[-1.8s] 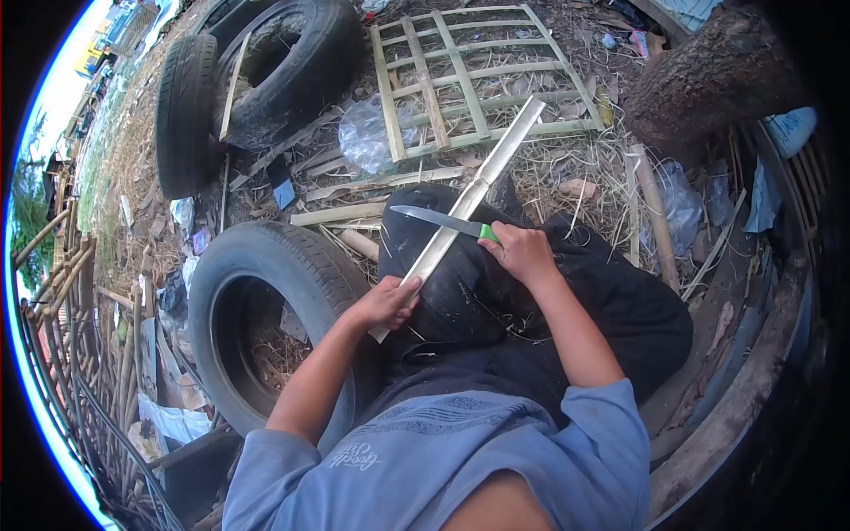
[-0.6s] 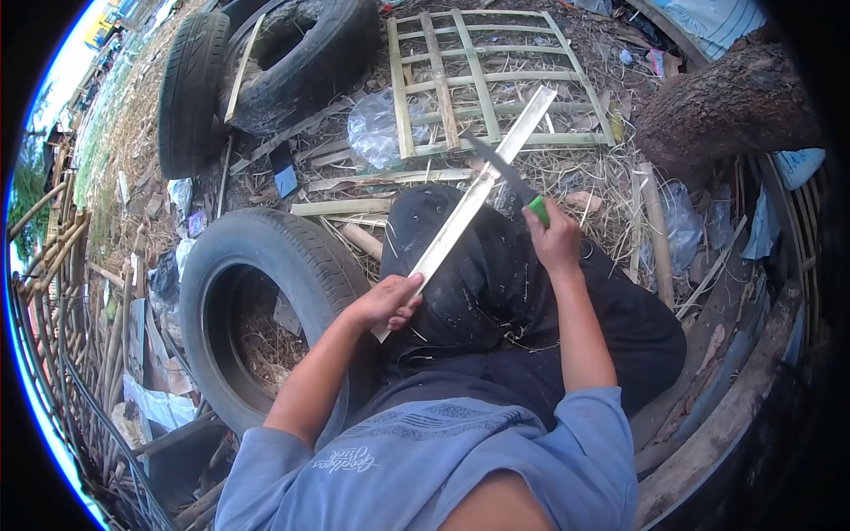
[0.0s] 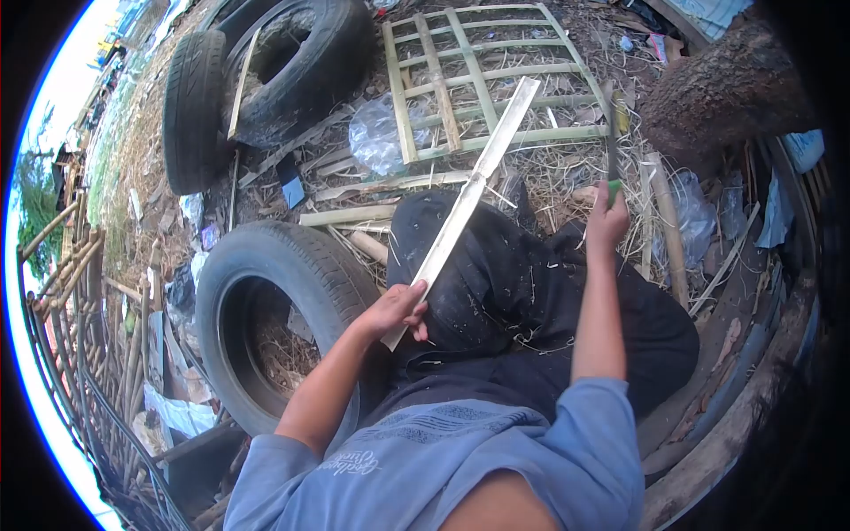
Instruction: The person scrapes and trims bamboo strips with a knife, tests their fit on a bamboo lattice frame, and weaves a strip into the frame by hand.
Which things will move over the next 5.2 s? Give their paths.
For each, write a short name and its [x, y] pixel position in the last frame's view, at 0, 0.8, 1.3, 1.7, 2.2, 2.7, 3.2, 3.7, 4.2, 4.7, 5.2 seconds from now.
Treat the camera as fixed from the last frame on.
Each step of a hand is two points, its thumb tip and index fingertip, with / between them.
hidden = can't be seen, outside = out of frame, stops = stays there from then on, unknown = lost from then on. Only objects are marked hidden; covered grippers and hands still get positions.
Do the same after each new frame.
green-handled knife: [612, 153] [523, 158] [679, 220] [518, 183] [609, 130] [476, 192] [610, 186] [633, 211] [688, 250] stops
pale split bamboo strip: [467, 203] [464, 198] [484, 196] [485, 204] [482, 201] [489, 199] [503, 210] [502, 161] [487, 69] [492, 57] [507, 55]
left hand: [424, 283]/[413, 314] [427, 283]/[420, 314] [427, 291]/[423, 320] [425, 291]/[417, 322] [426, 292]/[415, 319] [432, 300]/[423, 315] [433, 307]/[424, 314] [453, 280]/[450, 301] [513, 118]/[495, 125] [511, 92]/[492, 97] [540, 98]/[511, 105]
right hand: [600, 180]/[600, 187] [507, 188]/[504, 193] [680, 215]/[701, 223] [541, 201]/[542, 217] [613, 140]/[611, 155] [518, 198]/[533, 203] [612, 184]/[616, 189] [648, 256]/[652, 244] [658, 271]/[671, 249] [649, 258]/[658, 234] [653, 263]/[662, 239]

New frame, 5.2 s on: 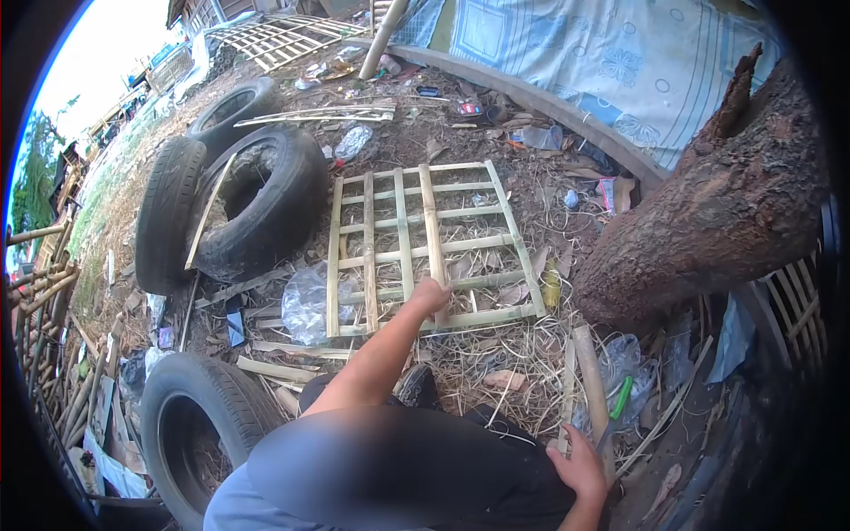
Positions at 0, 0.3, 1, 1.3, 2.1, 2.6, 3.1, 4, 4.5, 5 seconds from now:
left hand: [456, 286]/[429, 290] [425, 340]/[407, 317] [353, 415]/[344, 395] [352, 412]/[345, 393] stops
right hand: [550, 452]/[567, 426] [551, 453]/[567, 429] [527, 456]/[541, 423] [427, 317]/[448, 294] [436, 302]/[448, 289] [435, 302]/[447, 291] [435, 305]/[447, 290] [435, 302]/[449, 287] [435, 304]/[448, 288] [440, 311]/[460, 295]

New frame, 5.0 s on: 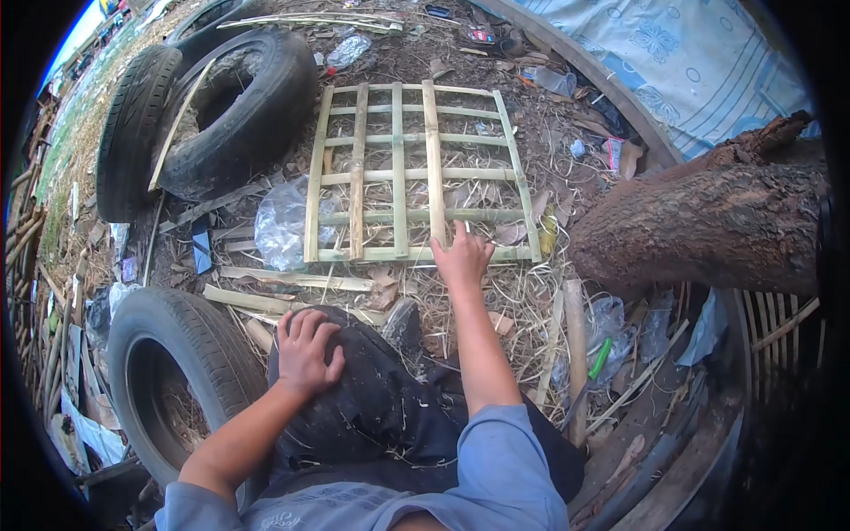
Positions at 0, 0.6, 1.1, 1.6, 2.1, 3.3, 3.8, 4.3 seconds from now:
right hand: [436, 242]/[458, 227] [528, 385]/[546, 353] [551, 397]/[570, 362] [456, 292]/[470, 275] [437, 231]/[448, 226] stops

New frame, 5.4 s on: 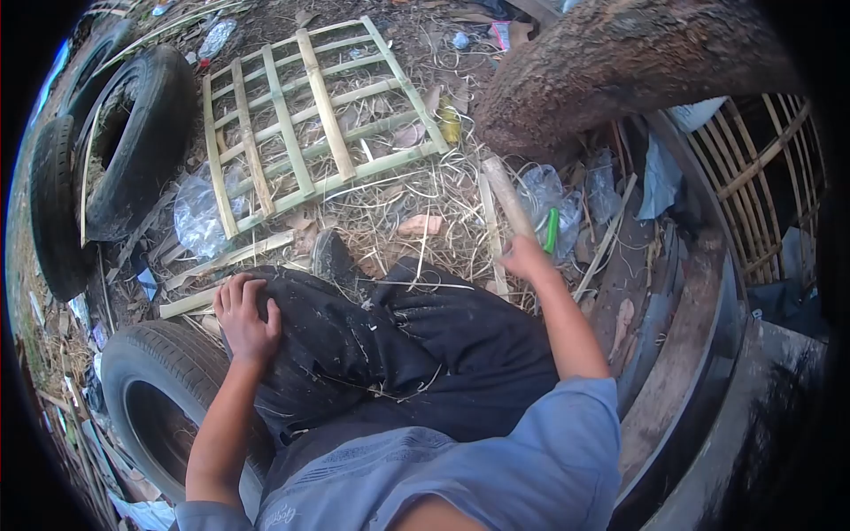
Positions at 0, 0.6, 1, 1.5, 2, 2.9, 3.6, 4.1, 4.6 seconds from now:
green bamboo strip: [493, 235] [496, 204] [586, 155] [632, 198] [641, 215] [430, 154] [374, 87] [364, 87] [365, 88]
left hand: [271, 303]/[260, 285] [265, 308]/[254, 290] [441, 298]/[413, 230] [429, 205]/[416, 203] [578, 275]/[569, 244] [408, 217]/[416, 220] [344, 193]/[322, 156] [287, 273]/[274, 265] [283, 275]/[273, 274]
right hand: [499, 258]/[508, 246] [501, 234]/[508, 213] [546, 226]/[583, 187] [622, 241]/[658, 217] [633, 240]/[637, 226] [483, 294]/[491, 245] [400, 154]/[395, 154] [385, 145]/[384, 150] [390, 151]/[391, 151]

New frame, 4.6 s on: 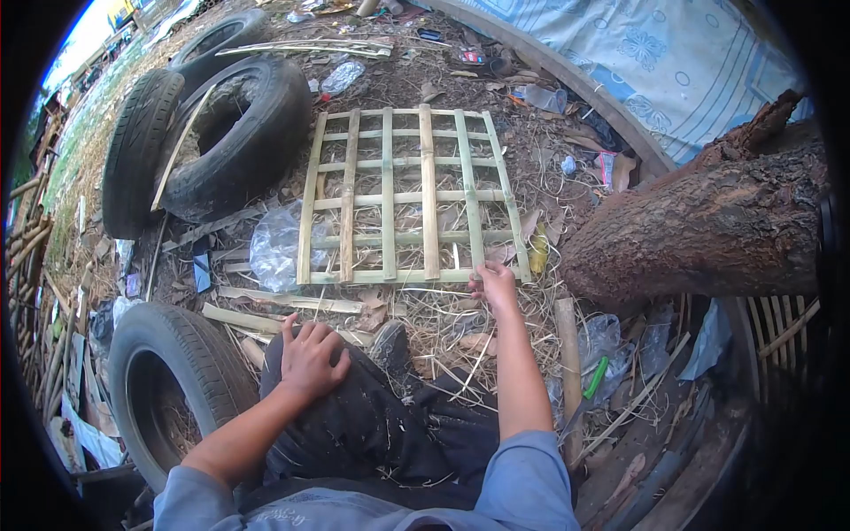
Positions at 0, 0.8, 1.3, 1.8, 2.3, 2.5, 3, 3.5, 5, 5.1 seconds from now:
green bamboo strip: [471, 192] [470, 193] [465, 186] [465, 186] [465, 186] [464, 185] [479, 222] [543, 442] [643, 407] [611, 457]
right hand: [478, 266]/[478, 264] [480, 275]/[487, 266] [443, 267]/[462, 255] [419, 266]/[441, 258] [431, 259]/[456, 245] [463, 262]/[485, 247] [500, 295]/[499, 289] outside/[510, 520] [615, 463]/[634, 451] [599, 430]/[608, 406]

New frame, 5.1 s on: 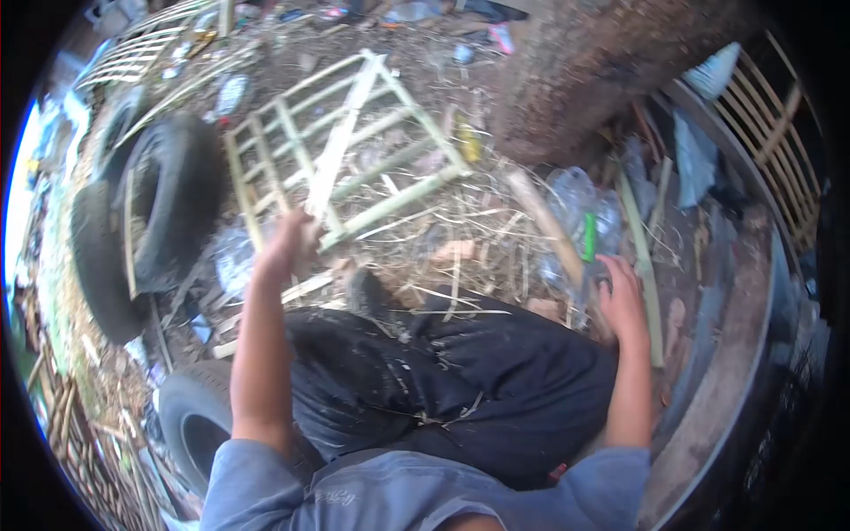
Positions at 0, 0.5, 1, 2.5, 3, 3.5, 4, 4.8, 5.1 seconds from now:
green-handled knife: [588, 263] [599, 258] [390, 369] [338, 311] [350, 302] [330, 357] [358, 287] [308, 373] [332, 298]
pale split bamboo strip: [337, 143] [305, 206] [306, 265] [332, 304] [340, 312] [338, 311] [338, 307] [322, 313] [313, 328]
left hand: [309, 218]/[316, 223] [281, 355]/[295, 369] [301, 418]/[316, 430] [317, 405]/[321, 421] [324, 404]/[328, 416] [322, 405]/[327, 418] [323, 403]/[326, 418] [304, 413]/[303, 411] [304, 410]/[303, 409]
right hand: [610, 288]/[606, 259] [609, 247]/[607, 240] [414, 406]/[437, 389] [355, 342]/[381, 329] [374, 337]/[398, 324] [364, 356]/[386, 344] [381, 309]/[402, 300] [330, 378]/[355, 365] [345, 337]/[371, 327]

